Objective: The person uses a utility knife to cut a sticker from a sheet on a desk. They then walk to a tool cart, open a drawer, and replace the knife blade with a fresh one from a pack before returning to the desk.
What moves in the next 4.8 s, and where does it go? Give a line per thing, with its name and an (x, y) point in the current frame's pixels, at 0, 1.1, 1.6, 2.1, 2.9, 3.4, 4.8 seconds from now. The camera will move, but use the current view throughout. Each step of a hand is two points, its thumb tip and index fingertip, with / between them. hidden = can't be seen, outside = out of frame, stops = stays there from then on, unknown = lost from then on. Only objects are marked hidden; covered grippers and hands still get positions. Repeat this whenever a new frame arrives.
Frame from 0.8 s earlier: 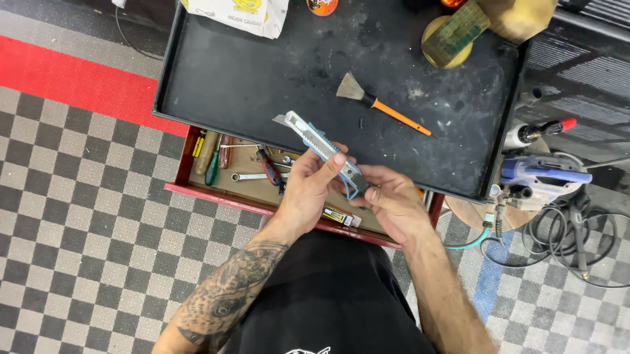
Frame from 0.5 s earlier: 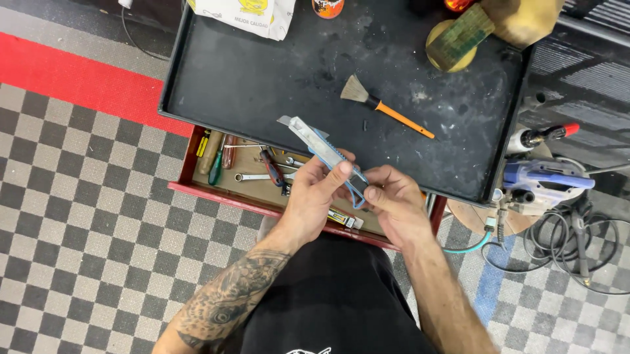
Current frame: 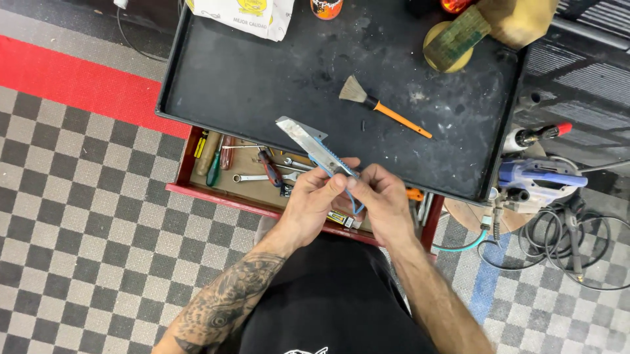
blue and silver utility knife: (320, 156) (271, 147) (260, 146) (260, 143) (256, 147) (252, 155) (195, 138)
left hand: (349, 177)/(358, 167) (307, 165)/(301, 145) (295, 163)/(287, 140) (291, 161)/(283, 140) (291, 162)/(285, 140) (298, 168)/(284, 141) (229, 142)/(225, 137)
right hand: (349, 178)/(355, 187) (341, 165)/(342, 156) (332, 162)/(333, 155) (323, 159)/(327, 155) (319, 159)/(314, 152) (317, 158)/(322, 156) (335, 139)/(337, 132)

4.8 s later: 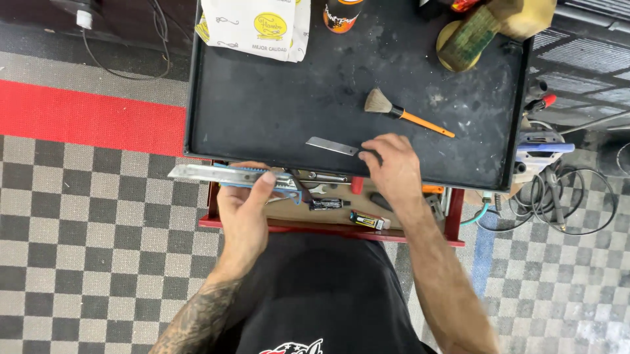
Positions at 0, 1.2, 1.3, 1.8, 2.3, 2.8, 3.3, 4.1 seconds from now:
blue and silver utility knife: (236, 177) (197, 184) (190, 192) outside outside outside outside hidden
left hand: (272, 175)/(264, 169) (224, 180)/(220, 174) (218, 186)/(215, 181) outside outside outside outside unknown
right hand: (363, 151)/(365, 144) (410, 143)/(409, 124) (420, 134)/(418, 104) (222, 113)/(240, 109) outside outside outside unknown

